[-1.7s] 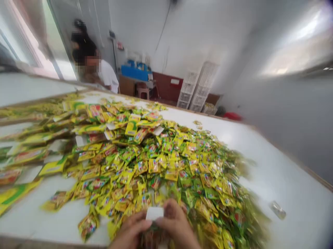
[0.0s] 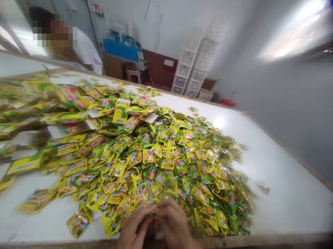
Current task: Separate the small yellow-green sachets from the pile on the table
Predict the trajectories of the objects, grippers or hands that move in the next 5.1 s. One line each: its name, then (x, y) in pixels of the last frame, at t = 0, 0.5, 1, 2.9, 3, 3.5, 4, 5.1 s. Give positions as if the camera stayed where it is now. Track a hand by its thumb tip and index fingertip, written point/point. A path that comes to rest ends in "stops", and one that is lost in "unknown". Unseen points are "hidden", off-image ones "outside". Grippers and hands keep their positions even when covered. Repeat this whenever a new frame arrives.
small yellow-green carton: outside outside outside (62, 178) (134, 197) (158, 205) (154, 220) (157, 221)
small green sachet: hidden (176, 183) (151, 202) (165, 189) (166, 177) (163, 196) (154, 205) hidden
right hand: (160, 215)/(156, 215) (176, 181)/(179, 183) (153, 213)/(157, 198) (160, 193)/(165, 191) (162, 183)/(165, 179) (167, 196)/(159, 198) (161, 202)/(162, 205) (163, 210)/(163, 208)

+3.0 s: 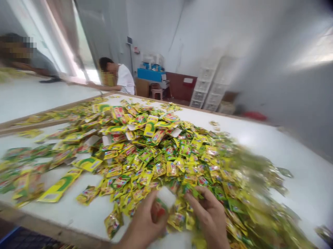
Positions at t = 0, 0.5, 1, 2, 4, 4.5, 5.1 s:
small yellow-green carton: (161, 206) (183, 222) (181, 236) (184, 237) hidden hidden hidden
small yellow-green carton: (60, 185) (60, 185) (60, 185) (60, 185) (60, 185) (38, 199) (156, 211)
small green sachet: (191, 192) (188, 212) (179, 220) hidden hidden hidden hidden
small green sachet: hidden hidden hidden hidden (174, 193) (177, 191) (181, 188)
left hand: (161, 211)/(160, 192) (187, 225)/(184, 211) (184, 228)/(184, 222) (181, 229)/(186, 221) unknown
right hand: (188, 197)/(189, 193) (192, 214)/(183, 213) (185, 219)/(187, 222) (187, 228)/(187, 226) (177, 204)/(177, 201) (181, 221)/(174, 216) (176, 191)/(179, 185)

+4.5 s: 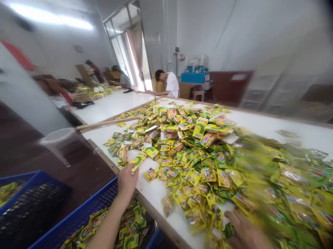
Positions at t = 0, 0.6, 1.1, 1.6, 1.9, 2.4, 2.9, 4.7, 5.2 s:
small yellow-green carton: (137, 163) (227, 210) outside outside outside outside outside hidden hidden
small green sachet: (235, 201) (245, 200) (255, 228) (251, 236) (244, 237) hidden hidden hidden hidden
left hand: (145, 167)/(145, 166) (207, 206)/(207, 199) (235, 239)/(232, 227) outside/(250, 246) outside/(250, 248) (246, 241)/(249, 239) (237, 233)/(235, 224) (191, 221)/(191, 218) (136, 171)/(134, 167)
right hand: (235, 237)/(227, 226) (239, 201)/(241, 196) (252, 234)/(246, 221) (257, 247)/(239, 219) (248, 244)/(245, 240) (256, 248)/(251, 244) (252, 235)/(243, 235) (215, 244)/(209, 237) (216, 248)/(217, 244)

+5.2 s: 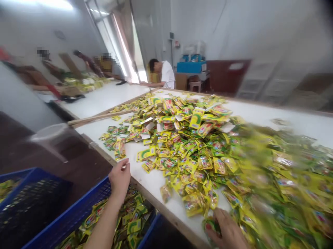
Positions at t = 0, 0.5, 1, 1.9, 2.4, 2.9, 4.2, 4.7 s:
small yellow-green carton: (120, 149) (149, 160) (216, 217) (220, 229) (220, 225) (217, 228) hidden hidden
small green sachet: (211, 228) (222, 217) (234, 204) hidden hidden hidden hidden hidden
small green sachet: hidden hidden hidden hidden hidden hidden (232, 225) (224, 231)
left hand: (132, 164)/(129, 160) (148, 158)/(147, 156) (221, 213)/(218, 208) (223, 216)/(227, 212) (220, 211)/(221, 204) (220, 216)/(223, 214) unknown

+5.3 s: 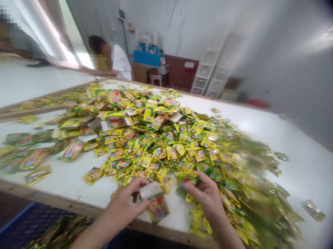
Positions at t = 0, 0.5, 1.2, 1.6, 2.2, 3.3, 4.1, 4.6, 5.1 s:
small yellow-green carton: (156, 203) (188, 210) (189, 210) (190, 211) (191, 207) (191, 207) (192, 211) hidden hidden
small green sachet: (187, 182) (186, 197) (186, 197) hidden hidden hidden hidden hidden hidden
small green sachet: hidden hidden hidden hidden hidden hidden hidden (209, 177) (203, 181)
left hand: (148, 200)/(148, 188) (182, 200)/(180, 190) (189, 209)/(188, 203) (183, 202)/(186, 202) (181, 198)/(183, 192) (182, 200)/(184, 201) (181, 211)/(187, 204) unknown
right hand: (183, 186)/(183, 178) (192, 198)/(187, 199) (192, 199)/(189, 201) (195, 200)/(194, 199) (190, 197)/(187, 196) (190, 203)/(191, 202) (195, 210)/(190, 208) (207, 178)/(207, 173) (203, 178)/(201, 176)

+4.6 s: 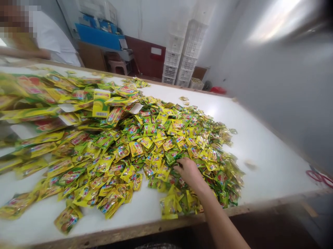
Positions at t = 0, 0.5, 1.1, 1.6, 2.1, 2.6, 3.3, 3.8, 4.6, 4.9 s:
small yellow-green carton: hidden hidden hidden hidden (61, 143) (55, 153) (143, 199) (140, 204) (133, 209) (137, 212)
small green sachet: (177, 165) (171, 171) (151, 179) (131, 187) (146, 192) (147, 189) (150, 184) hidden hidden hidden
right hand: (175, 166)/(175, 161) (171, 168)/(169, 166) (152, 182)/(153, 178) (133, 187)/(136, 184) (143, 190)/(145, 189) unknown

